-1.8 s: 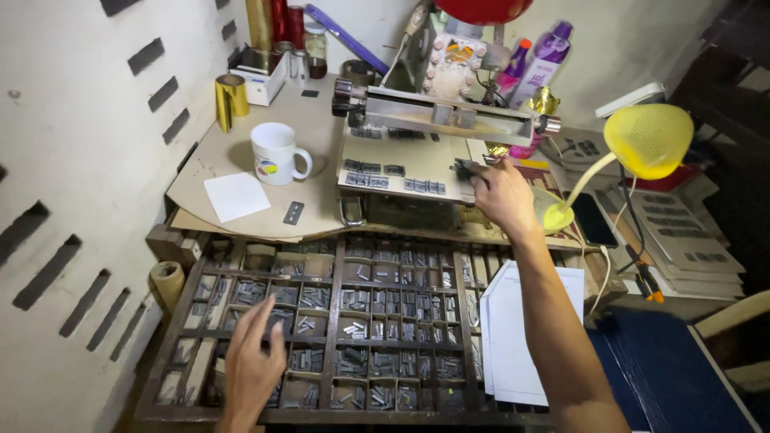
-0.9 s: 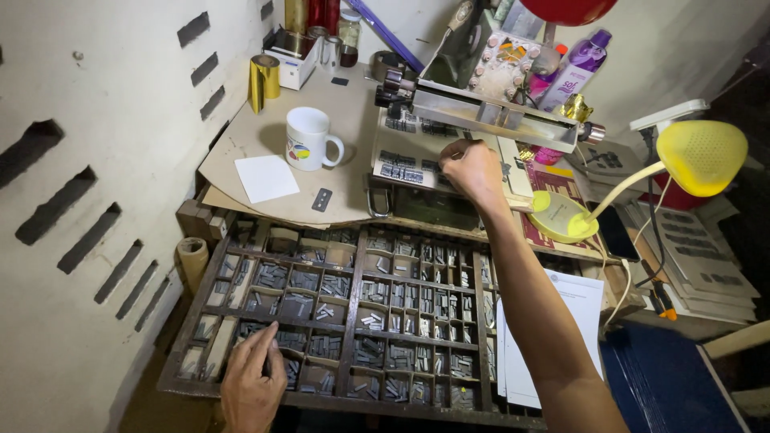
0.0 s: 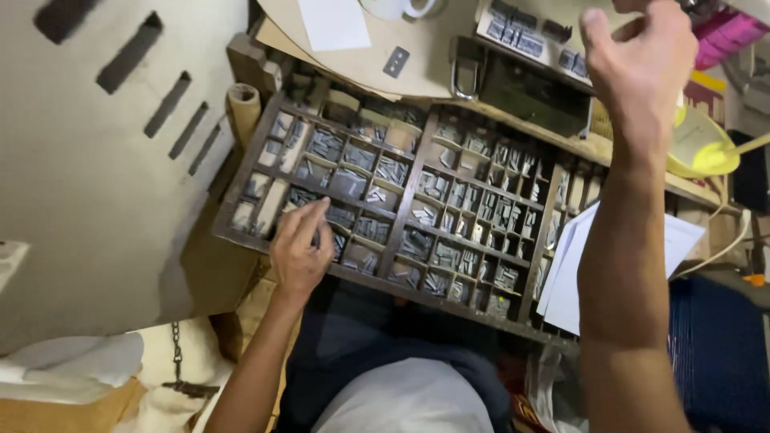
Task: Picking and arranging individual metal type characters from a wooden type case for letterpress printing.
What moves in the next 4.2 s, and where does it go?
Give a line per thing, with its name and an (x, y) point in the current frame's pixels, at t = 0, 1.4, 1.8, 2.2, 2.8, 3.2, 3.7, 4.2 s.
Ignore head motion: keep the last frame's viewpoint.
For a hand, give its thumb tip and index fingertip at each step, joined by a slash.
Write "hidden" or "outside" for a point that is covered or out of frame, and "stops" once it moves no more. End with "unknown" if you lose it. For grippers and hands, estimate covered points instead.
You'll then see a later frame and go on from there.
left hand: (321, 215)/(329, 198) (330, 222)/(340, 209) (342, 225)/(347, 214) (475, 310)/(479, 287) (492, 311)/(503, 305) (486, 310)/(498, 307) (480, 318)/(484, 309) (467, 329)/(463, 320)
right hand: (601, 26)/(610, 20) (524, 250)/(519, 257) (519, 280)/(512, 284) (502, 305)/(499, 295) (508, 313)/(504, 300) (500, 313)/(499, 299) (494, 311)/(489, 304) (483, 320)/(478, 313)

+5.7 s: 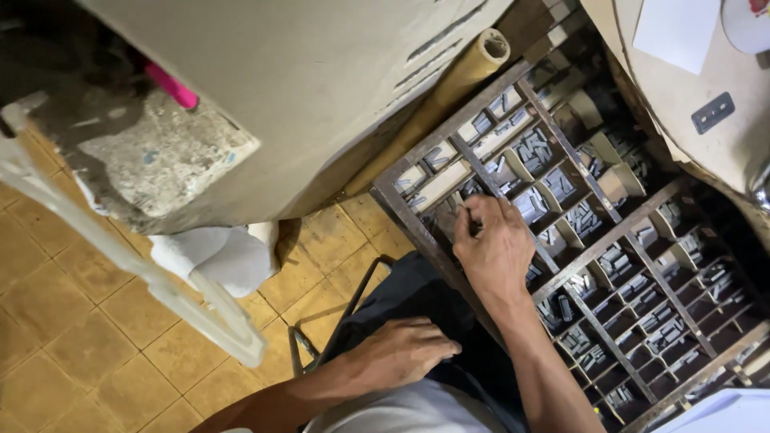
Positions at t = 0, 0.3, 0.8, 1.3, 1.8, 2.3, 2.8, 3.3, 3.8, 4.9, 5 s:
left hand: (443, 353)/(457, 352) (442, 351)/(455, 350) (444, 346)/(454, 343) (439, 343)/(450, 341) (436, 334)/(444, 332) (438, 331)/(444, 329) (442, 341)/(451, 340) (442, 338)/(448, 337) (438, 335)/(447, 334) (440, 330)/(456, 327) (449, 331)/(461, 328)
right hand: (465, 213)/(468, 213) (467, 208)/(465, 207) (457, 210)/(468, 194) (459, 201)/(437, 186) (435, 188)/(425, 180) (431, 200)/(423, 190) (462, 192)/(443, 183) (425, 196)/(423, 194) (438, 192)/(433, 194) (521, 267)/(515, 256) (536, 306)/(532, 295)

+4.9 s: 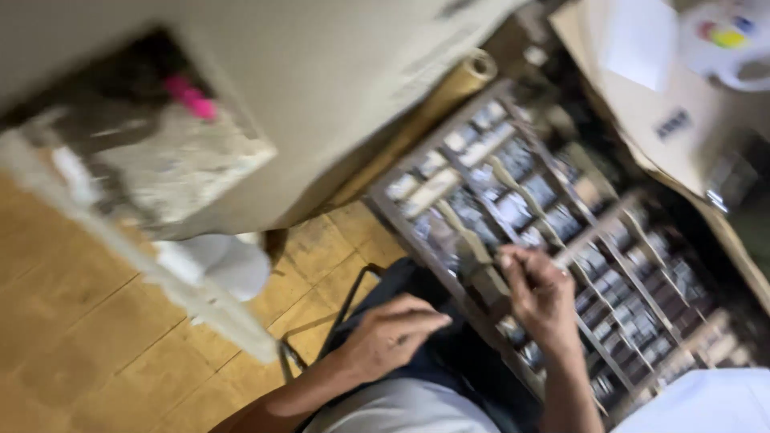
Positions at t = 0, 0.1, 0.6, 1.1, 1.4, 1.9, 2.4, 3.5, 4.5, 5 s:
small row of metal type pieces: hidden hidden hidden (558, 405) (554, 395) (510, 356) hidden (444, 327) hidden hidden
left hand: (432, 326)/(447, 322) (441, 326)/(452, 322) (522, 386)/(537, 382) (551, 407)/(577, 397) (547, 396)/(567, 396) (500, 365)/(516, 354) (398, 298)/(418, 282) (450, 329)/(450, 304) (448, 332)/(457, 327) (400, 293)/(398, 289)
right hand: (505, 263)/(499, 253) (520, 299)/(515, 289) (610, 381)/(612, 374) (577, 311)/(574, 306) (598, 322)/(597, 324) (519, 364)/(520, 356) (447, 248)/(440, 239) (484, 293)/(482, 282) (568, 178)/(560, 176) (518, 126)/(532, 101)

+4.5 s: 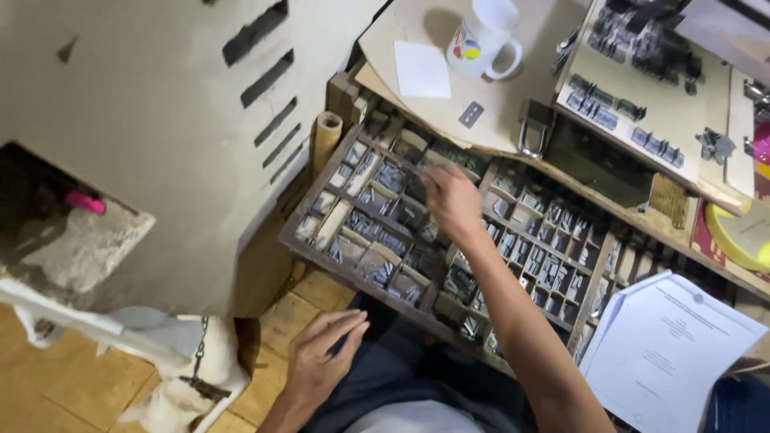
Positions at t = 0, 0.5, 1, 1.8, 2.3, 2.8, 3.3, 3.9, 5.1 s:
small row of metal type pieces: hidden hidden hidden hidden hidden (379, 341) hidden hidden (336, 330)
left hand: (362, 324)/(366, 316) (338, 318)/(335, 316) (352, 314)/(349, 310) (453, 334)/(464, 331) (461, 350)/(470, 339) (382, 343)/(389, 329) (358, 332)/(369, 322) (330, 312)/(332, 303) (343, 333)/(342, 317)
right hand: (426, 178)/(422, 179) (394, 157)/(398, 136) (424, 265)/(416, 253) (483, 334)/(474, 327) (469, 344)/(458, 341) (379, 270)/(375, 269) (327, 244)/(321, 240) (354, 268)/(350, 265) (341, 249)/(349, 246)

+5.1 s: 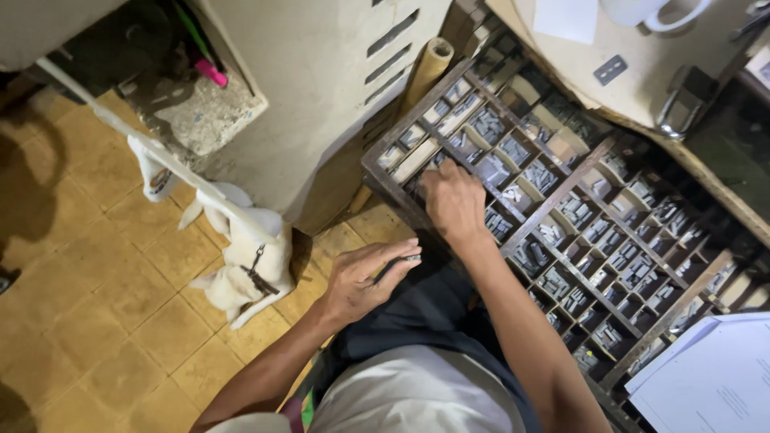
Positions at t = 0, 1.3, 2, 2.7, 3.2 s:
small row of metal type pieces: (411, 256) (453, 281) (452, 286) (408, 262) hidden
thin grey metal type piece: hidden (484, 276) (468, 275) hidden hidden
left hand: (417, 261)/(421, 245) (454, 282)/(464, 268) (451, 286)/(462, 275) (412, 264)/(418, 249) (397, 239)/(403, 229)
right hand: (421, 185)/(429, 184) (490, 278)/(488, 271) (475, 280)/(466, 277) (429, 221)/(425, 222) (397, 174)/(401, 169)

